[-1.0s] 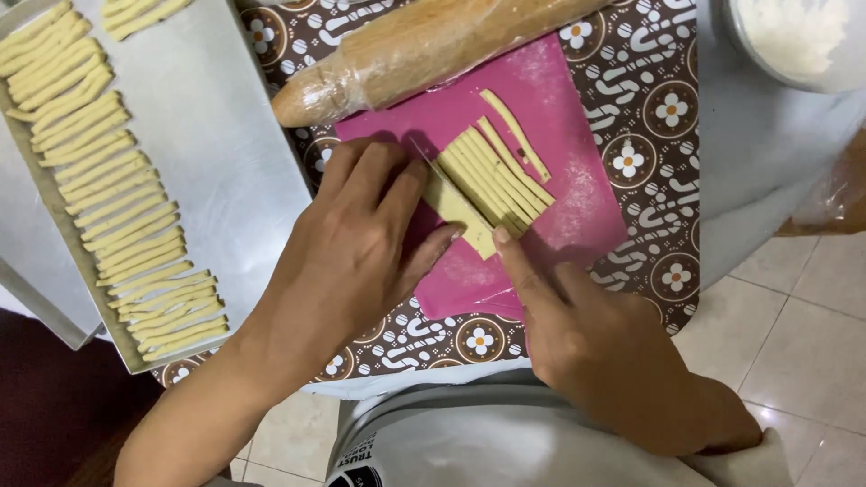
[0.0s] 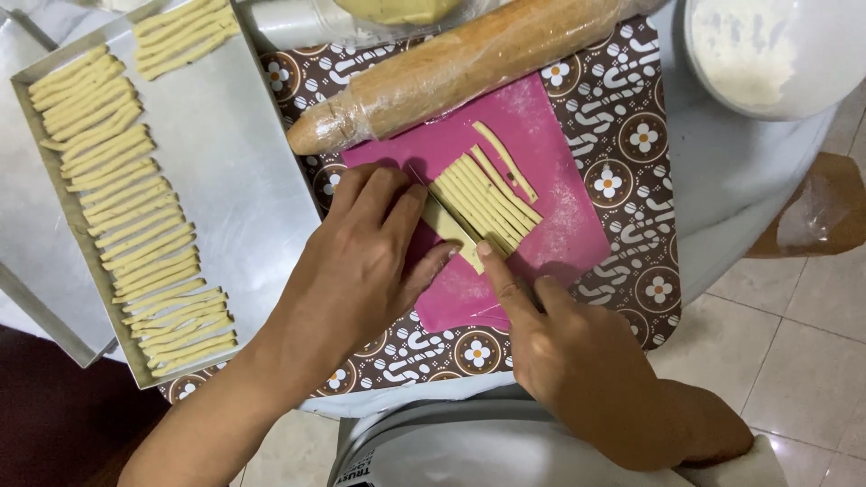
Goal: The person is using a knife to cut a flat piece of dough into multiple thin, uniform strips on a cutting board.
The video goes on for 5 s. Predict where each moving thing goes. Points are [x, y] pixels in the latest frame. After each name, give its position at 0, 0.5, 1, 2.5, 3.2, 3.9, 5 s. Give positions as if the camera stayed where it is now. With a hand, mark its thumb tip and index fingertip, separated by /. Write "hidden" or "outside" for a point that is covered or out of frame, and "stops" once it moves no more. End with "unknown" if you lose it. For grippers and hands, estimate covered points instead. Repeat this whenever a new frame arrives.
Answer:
kitchen knife with dark handle: [468, 230] [476, 236] [476, 239] [537, 287] [469, 241] [466, 240] [472, 249]
left hand: [460, 244]/[426, 194] [454, 246]/[423, 200] [458, 246]/[422, 194] [445, 246]/[415, 213] [450, 239]/[419, 208] [449, 240]/[418, 201] [448, 241]/[419, 200]
right hand: [535, 311]/[486, 252] [536, 314]/[495, 256] [535, 314]/[495, 258] [630, 386]/[583, 319] [531, 314]/[500, 259] [527, 316]/[483, 260] [533, 318]/[501, 269]

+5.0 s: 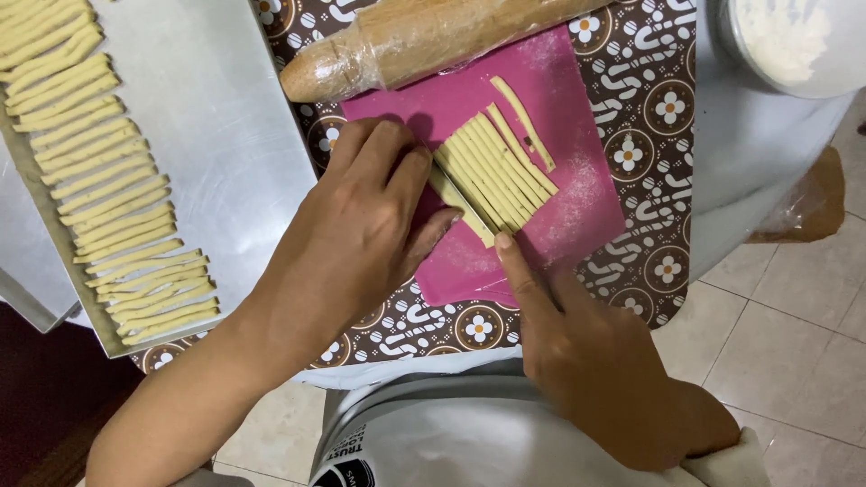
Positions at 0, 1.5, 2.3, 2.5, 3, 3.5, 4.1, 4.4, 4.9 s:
kitchen knife with dark handle: [483, 219] [493, 211] [477, 217] [473, 218] [473, 213] [478, 222] [488, 241] [516, 263] [661, 222]
left hand: [461, 208]/[432, 160] [437, 196]/[423, 178] [445, 188]/[430, 175] [443, 191]/[428, 175] [433, 179]/[415, 190] [428, 180]/[408, 194] [430, 179]/[410, 190] [430, 183]/[412, 192] [433, 193]/[421, 196]
right hand: [544, 295]/[513, 242] [547, 289]/[514, 230] [540, 293]/[512, 246] [528, 298]/[497, 242] [528, 294]/[492, 234] [533, 293]/[500, 241] [532, 316]/[511, 262] [565, 346]/[544, 294] [712, 306]/[700, 242]

